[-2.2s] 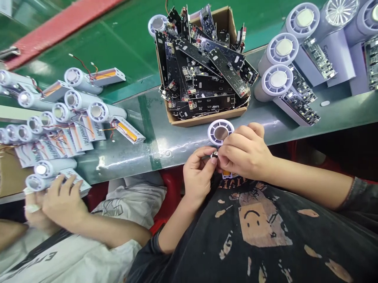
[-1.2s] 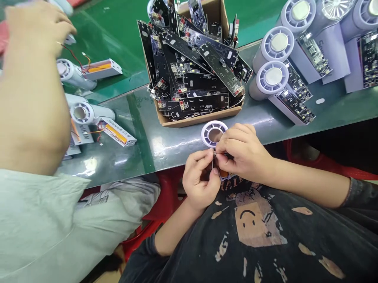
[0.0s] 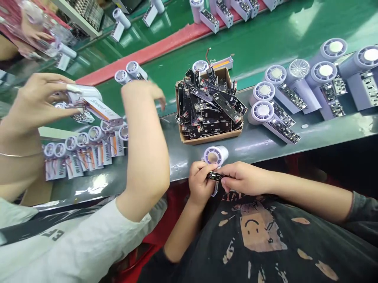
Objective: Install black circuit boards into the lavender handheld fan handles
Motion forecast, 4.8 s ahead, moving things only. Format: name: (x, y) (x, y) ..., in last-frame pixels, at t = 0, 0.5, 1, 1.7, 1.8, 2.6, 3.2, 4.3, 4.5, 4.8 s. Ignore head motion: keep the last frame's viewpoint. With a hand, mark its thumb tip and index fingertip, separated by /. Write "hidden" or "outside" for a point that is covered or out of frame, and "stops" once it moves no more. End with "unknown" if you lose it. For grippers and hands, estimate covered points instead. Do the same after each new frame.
lavender handheld fan: (216, 164) (206, 162) (208, 166) (209, 166) (212, 165) (208, 169) (208, 167) (209, 165) (210, 165) (213, 163)
black circuit board: (217, 177) (215, 171) (218, 169) (225, 171) (224, 177) (217, 170) (219, 169) (219, 165) (220, 165) (222, 164)
left hand: (217, 169)/(215, 161) (215, 168)/(210, 159) (207, 170)/(212, 165) (213, 171)/(213, 164) (211, 171)/(216, 165) (206, 169)/(208, 168) (203, 166)/(198, 148) (205, 173)/(209, 165) (205, 173)/(211, 164) (203, 166)/(215, 154)
right hand: (223, 183)/(226, 190) (215, 178)/(218, 177) (216, 169)/(223, 177) (222, 175)/(219, 167) (220, 186)/(215, 172) (222, 174)/(219, 166) (222, 173)/(220, 165) (224, 169)/(222, 161) (225, 168)/(223, 160) (226, 169)/(226, 161)

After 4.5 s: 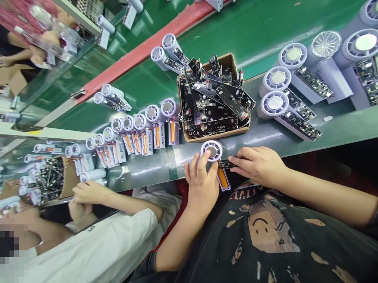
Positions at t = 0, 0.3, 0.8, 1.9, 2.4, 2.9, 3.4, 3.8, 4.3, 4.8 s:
lavender handheld fan: (217, 164) (219, 163) (221, 162) (277, 157) (274, 138) (269, 136) (268, 138) (280, 134) stops
lavender handheld fan with circuit board: (330, 65) (330, 65) (330, 65) (330, 65) (330, 65) (326, 66) (323, 71) (335, 109) (248, 139) (260, 142)
lavender fan with circuit board: (288, 116) (288, 116) (288, 116) (288, 116) (288, 116) (288, 116) (288, 116) (289, 114) (292, 112) (274, 114)
lavender fan with circuit board: (288, 91) (288, 91) (288, 91) (288, 91) (288, 91) (288, 91) (288, 91) (288, 91) (295, 87) (280, 91)
left hand: (211, 172)/(217, 163) (209, 165)/(220, 154) (221, 162)/(217, 151) (230, 174)/(234, 156) (267, 152)/(282, 143) (268, 154)/(283, 140) (266, 156)/(282, 144) (289, 167)/(303, 137) (252, 155)/(227, 125) (261, 162)/(239, 131)
right hand: (232, 168)/(230, 159) (233, 168)/(232, 159) (236, 165)/(236, 158) (306, 168)/(282, 183) (290, 147)/(284, 163) (324, 89)/(328, 92) (328, 92)/(330, 92) (351, 140)/(346, 125) (297, 129)/(299, 95) (278, 116)/(295, 79)

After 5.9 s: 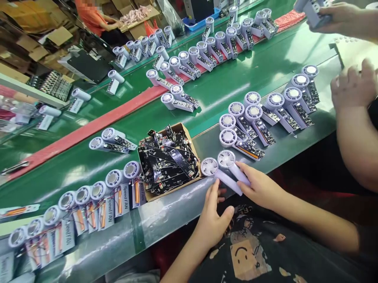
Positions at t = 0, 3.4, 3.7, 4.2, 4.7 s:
lavender handheld fan with circuit board: (234, 167) (193, 80) (186, 78) (204, 60) (220, 58)
left hand: (229, 204)/(217, 179) (209, 197)/(217, 195) stops
right hand: (240, 181)/(233, 163) (188, 96)/(193, 92) (189, 89)/(188, 89) (200, 84)/(206, 66) (219, 87)/(219, 59)

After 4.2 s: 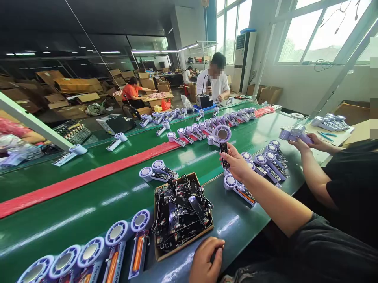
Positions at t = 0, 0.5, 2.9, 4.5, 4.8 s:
lavender handheld fan with circuit board: (223, 144) (232, 144) (223, 142) hidden hidden
lavender fan with orange battery: (139, 241) (139, 241) (139, 241) (137, 226) (136, 231)
left hand: (219, 250)/(225, 246) (221, 250)/(225, 247) (209, 275)/(216, 269) unknown
right hand: (220, 153)/(220, 143) (229, 155)/(227, 141) (260, 277)/outside (122, 264)/(130, 254) (131, 267)/(135, 259)

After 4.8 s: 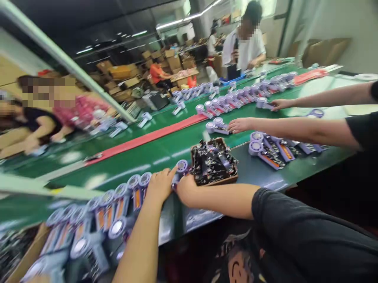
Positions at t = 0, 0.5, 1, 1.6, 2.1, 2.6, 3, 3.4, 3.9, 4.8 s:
lavender fan with orange battery: hidden (188, 213) (211, 208) (229, 201) (225, 196) (222, 199) (221, 200) (220, 201) (219, 204) (213, 208)
lavender fan with orange battery: (180, 173) (190, 201) (208, 193) stops
black circuit board: hidden hidden hidden (227, 158) (233, 227) (220, 231) (212, 234) (198, 245) (222, 230) (207, 226)
left hand: (167, 182)/(176, 170) (177, 219)/(176, 203) (205, 214)/(193, 199) (222, 209)/(219, 198) (232, 228)/(225, 216) (219, 229)/(215, 232) (207, 225)/(211, 222) (188, 242)/(192, 234) (225, 235)/(217, 230) (207, 228)/(206, 218)
right hand: (179, 191)/(181, 188) (205, 205)/(202, 204) (235, 189)/(227, 190) (233, 163)/(233, 163) (246, 222)/(241, 218) (227, 202)/(226, 205) (226, 201)/(223, 204) (222, 198)/(221, 200) (220, 202)/(220, 205) (214, 213)/(216, 217)

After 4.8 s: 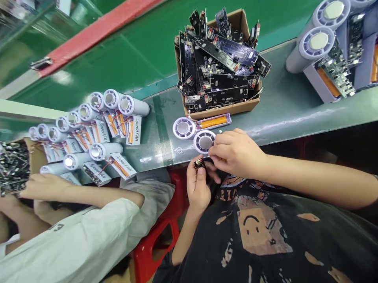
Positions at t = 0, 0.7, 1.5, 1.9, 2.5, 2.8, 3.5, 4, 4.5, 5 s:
lavender fan with orange battery: (211, 146) (207, 148) (230, 137) stops
black circuit board: (201, 165) (202, 166) (203, 166) (220, 163) (238, 156) (242, 153) (252, 164) (253, 162) (251, 161) (249, 161)
left hand: (201, 167)/(201, 156) (206, 170)/(201, 154) (210, 169)/(201, 156) (230, 165)/(213, 151) (245, 157)/(242, 145) (249, 157)/(242, 144) (252, 157)/(243, 144) (254, 158)/(244, 143) (253, 159)/(242, 141) (254, 159)/(241, 140)
right hand: (212, 154)/(214, 157) (205, 157)/(211, 161) (226, 160)/(224, 154) (232, 133)/(233, 136) (256, 119)/(247, 117) (249, 133)/(241, 137) (247, 140)/(240, 139) (249, 139)/(247, 145) (247, 137)/(248, 144) (245, 138)/(250, 146)

